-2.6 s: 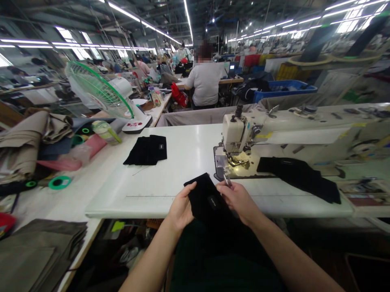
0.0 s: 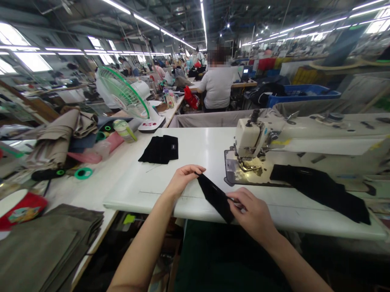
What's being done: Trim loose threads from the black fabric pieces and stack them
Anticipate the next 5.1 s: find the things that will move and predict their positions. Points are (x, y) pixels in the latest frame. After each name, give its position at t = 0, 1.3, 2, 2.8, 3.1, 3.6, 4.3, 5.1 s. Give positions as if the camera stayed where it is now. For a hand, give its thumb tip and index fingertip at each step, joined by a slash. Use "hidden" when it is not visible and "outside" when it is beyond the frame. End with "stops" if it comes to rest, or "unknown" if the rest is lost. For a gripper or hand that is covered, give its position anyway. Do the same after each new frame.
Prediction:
black fabric piece with label: (216, 197) (206, 185) (208, 185) (208, 184) (209, 183) (215, 184) (219, 203) (218, 204)
metal thread snips: (237, 204) (240, 178) (242, 177) (244, 176) (244, 176) (252, 177) (234, 185) (237, 188)
left hand: (200, 175)/(200, 174) (188, 171)/(188, 171) (189, 172)/(189, 172) (191, 171)/(190, 172) (189, 169)/(191, 172) (199, 178)/(200, 175) (206, 180)/(208, 184) (207, 180)/(207, 187)
right hand: (233, 203)/(225, 199) (225, 179)/(228, 178) (228, 178)/(230, 178) (231, 176)/(231, 179) (231, 176)/(231, 181) (237, 176)/(237, 179) (222, 194)/(223, 194) (228, 199)/(226, 199)

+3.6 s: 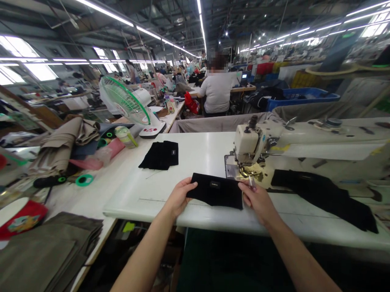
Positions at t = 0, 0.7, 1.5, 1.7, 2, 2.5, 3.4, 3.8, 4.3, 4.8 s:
black fabric piece with label: (215, 191) (219, 211) (219, 212) (217, 211) (218, 211) (220, 205) (219, 201) (223, 205) (222, 198) (225, 197)
metal thread snips: (252, 183) (235, 191) (238, 194) (239, 194) (239, 194) (241, 191) (241, 188) (242, 187) (247, 191) (260, 191)
left hand: (200, 184)/(200, 181) (206, 186)/(208, 190) (207, 186)/(208, 193) (206, 185)/(207, 193) (208, 185)/(208, 193) (199, 182)/(210, 183) (205, 184)/(217, 181) (211, 188)/(221, 184) (204, 183)/(214, 174) (212, 189)/(216, 179)
right hand: (238, 182)/(238, 184) (223, 200)/(223, 200) (229, 206)/(226, 206) (230, 206)/(228, 206) (228, 205)/(229, 208) (228, 198)/(231, 201) (231, 193)/(230, 198) (230, 191)/(235, 197) (233, 199)/(235, 198) (245, 192)/(243, 192)

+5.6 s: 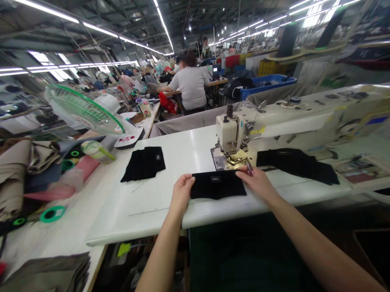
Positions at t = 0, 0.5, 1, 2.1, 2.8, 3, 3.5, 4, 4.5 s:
black fabric piece with label: (218, 185) (219, 184) (218, 185) (229, 201) (230, 203) (232, 203) stops
metal thread snips: (249, 168) (250, 166) (251, 165) (241, 181) (244, 181) (244, 180) (250, 178) (247, 184) (249, 184)
left hand: (197, 177)/(196, 178) (197, 177)/(197, 179) (195, 177)/(196, 179) (235, 180)/(233, 182) (239, 181)/(236, 184) (238, 181)/(236, 184) (234, 181)/(235, 185) stops
right hand: (236, 173)/(236, 171) (237, 169)/(237, 169) (238, 169)/(239, 173) (240, 181)/(236, 179) (240, 182)/(236, 181) (243, 178)/(240, 178) (245, 176)/(241, 177) (243, 182)/(238, 175) (244, 182)/(239, 174)

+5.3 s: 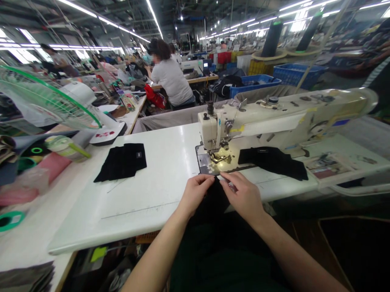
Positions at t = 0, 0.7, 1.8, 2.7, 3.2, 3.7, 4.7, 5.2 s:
metal thread snips: (228, 182) (230, 182) (224, 181) (230, 183) (232, 183) (236, 181) (213, 185) (212, 185)
left hand: (216, 178)/(217, 181) (217, 180)/(219, 183) (218, 181)/(219, 183) (219, 184)/(220, 183) (219, 184)/(220, 186) (209, 176)/(207, 171) (217, 189)/(218, 183) (218, 189)/(220, 185)
right hand: (224, 181)/(220, 174) (225, 180)/(220, 173) (223, 182)/(218, 175) (226, 181)/(222, 173) (224, 181)/(221, 178) (223, 183)/(227, 185) (217, 187)/(211, 178) (215, 187)/(209, 179)

